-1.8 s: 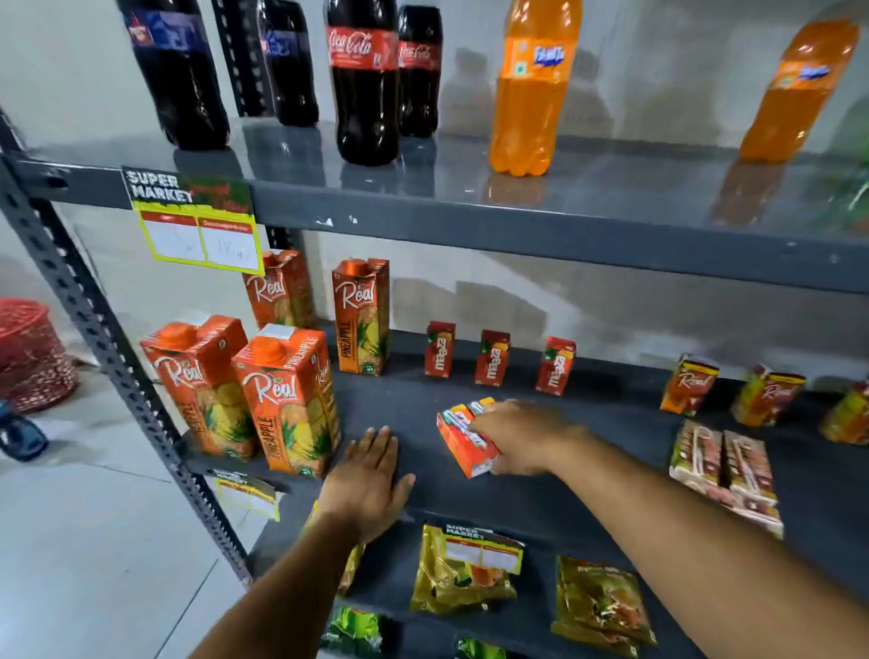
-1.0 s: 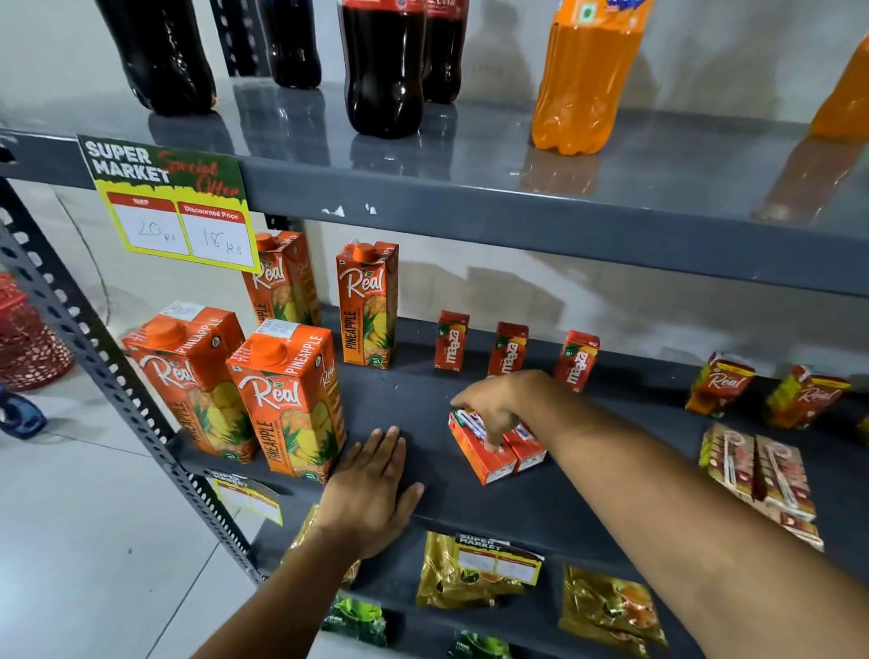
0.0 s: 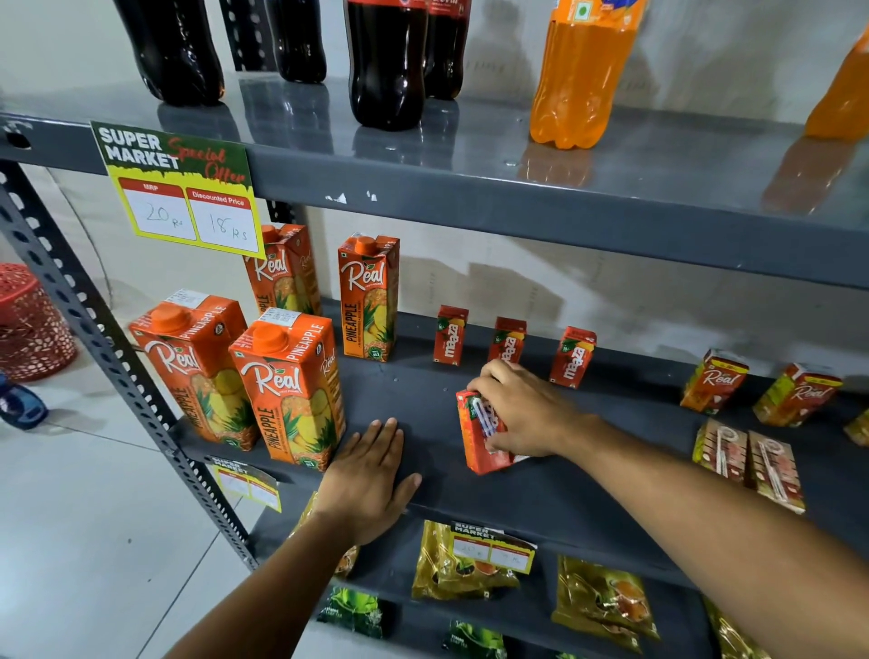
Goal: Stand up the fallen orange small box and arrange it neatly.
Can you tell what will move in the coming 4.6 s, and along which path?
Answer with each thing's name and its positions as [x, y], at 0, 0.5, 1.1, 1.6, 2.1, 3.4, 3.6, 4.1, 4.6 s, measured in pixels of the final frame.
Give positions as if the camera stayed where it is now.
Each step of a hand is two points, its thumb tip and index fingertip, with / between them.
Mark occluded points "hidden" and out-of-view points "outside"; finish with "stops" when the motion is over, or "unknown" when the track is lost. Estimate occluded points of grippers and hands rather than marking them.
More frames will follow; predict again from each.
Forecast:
small orange Maaza juice box: [481, 432] [457, 406] stops
right hand: [484, 444]/[470, 385] [462, 428]/[463, 378] [468, 403]/[456, 374] [445, 401]/[461, 385] [435, 391]/[458, 384] [528, 429]/[499, 371] [519, 425]/[505, 369] [530, 430]/[527, 379] [513, 407]/[503, 368]

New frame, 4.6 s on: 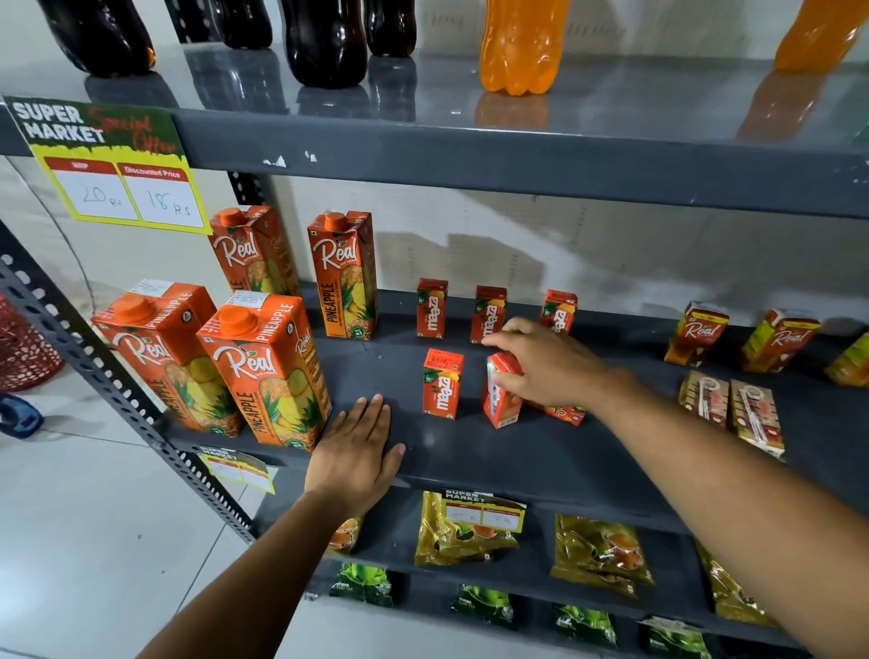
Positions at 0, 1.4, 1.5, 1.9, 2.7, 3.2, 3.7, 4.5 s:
small orange Maaza juice box: [562, 410] [550, 393] [553, 394] [555, 397] [569, 374] [574, 381] [566, 393] [569, 387]
right hand: [495, 373]/[483, 335] [549, 426]/[552, 372] [557, 430]/[556, 379] [544, 408]/[543, 359] [559, 400]/[579, 359] [602, 399]/[576, 378] [585, 399]/[550, 359] [567, 389]/[559, 346]

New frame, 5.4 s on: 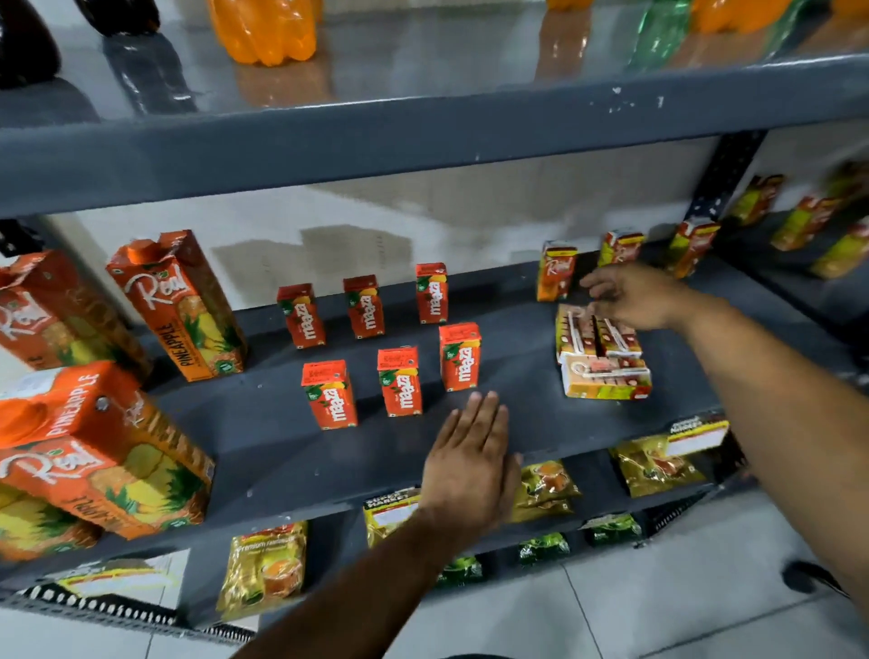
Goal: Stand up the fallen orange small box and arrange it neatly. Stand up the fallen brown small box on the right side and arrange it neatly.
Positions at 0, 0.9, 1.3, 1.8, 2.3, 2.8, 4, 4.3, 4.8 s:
small brown Real juice box: [618, 337] [645, 331] [668, 301] [665, 307] [673, 309] [668, 314] [685, 305] stops
small brown Real juice box: [606, 378] [606, 378] [606, 378] [606, 378] [606, 378] [606, 378] [744, 300] [752, 300] [758, 299]
left hand: [512, 452]/[497, 409] [578, 417]/[534, 381] [575, 417]/[532, 382] [577, 418]/[532, 383] [573, 418]/[531, 384] [574, 418]/[531, 384] [587, 401]/[548, 374] stops
right hand: [589, 312]/[579, 286] [638, 340]/[598, 334] [637, 309]/[655, 285] [655, 300]/[633, 256] [654, 298]/[632, 279] [638, 285]/[648, 271] [765, 287]/[712, 269] [755, 296]/[723, 261] [731, 294]/[726, 272]

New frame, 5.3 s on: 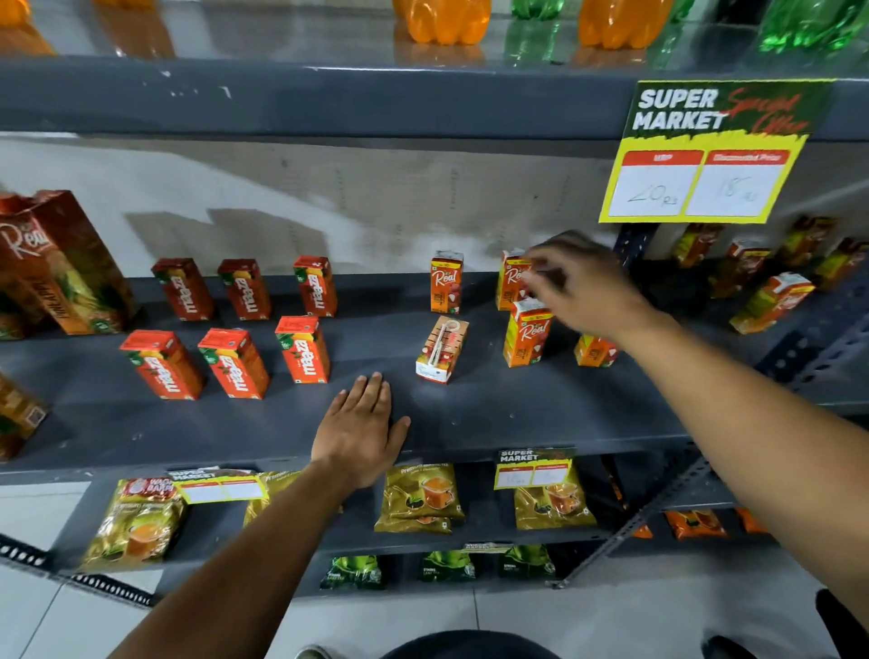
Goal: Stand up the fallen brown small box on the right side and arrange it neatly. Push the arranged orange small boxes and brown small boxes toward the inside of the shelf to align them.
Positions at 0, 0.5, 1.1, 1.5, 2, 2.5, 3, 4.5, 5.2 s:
small brown Real juice box: [527, 333] [527, 333] [527, 333] [527, 333] [527, 333] [527, 333] [532, 330] [558, 390] [558, 390]
small brown Real juice box: [596, 347] [596, 347] [596, 347] [596, 347] [596, 347] [596, 347] [576, 323] [597, 390] [597, 390]
small brown Real juice box: [441, 349] [431, 356] [434, 339] [448, 337] [445, 338] [449, 337] [501, 333] [516, 394] [516, 394]
left hand: [404, 412]/[383, 374] [403, 414]/[381, 377] [404, 415]/[381, 377] [403, 414]/[382, 376] [403, 413]/[382, 376] [417, 328]/[413, 336] [484, 303]/[490, 317] [427, 386]/[419, 378] [101, 329]/[130, 333]
right hand: [519, 279]/[512, 261] [436, 368]/[407, 344] [431, 341]/[432, 288] [450, 327]/[429, 290] [426, 326]/[447, 304] [668, 295]/[664, 309] [572, 287]/[563, 297] [712, 371]/[660, 368] [300, 302]/[310, 303]

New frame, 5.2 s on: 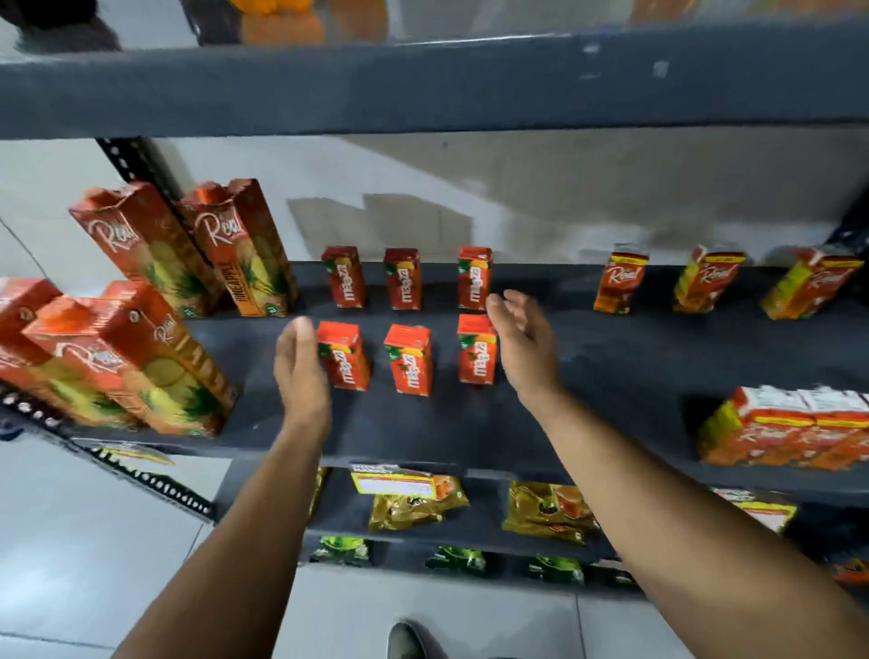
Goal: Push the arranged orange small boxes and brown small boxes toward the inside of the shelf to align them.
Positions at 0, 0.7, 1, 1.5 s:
small orange Maaza juice box: [344, 356] [371, 354] [366, 366] [350, 400]
small orange Maaza juice box: [409, 360] [410, 358] [406, 370] [394, 407]
small orange Maaza juice box: [477, 349] [447, 359] [445, 371] [437, 407]
left hand: [300, 320]/[319, 324] [370, 315]/[376, 342] [384, 339]/[376, 358] [388, 430]/[371, 391]
right hand: [486, 300]/[487, 300] [450, 322]/[440, 333] [447, 334]/[438, 347] [429, 355]/[426, 387]

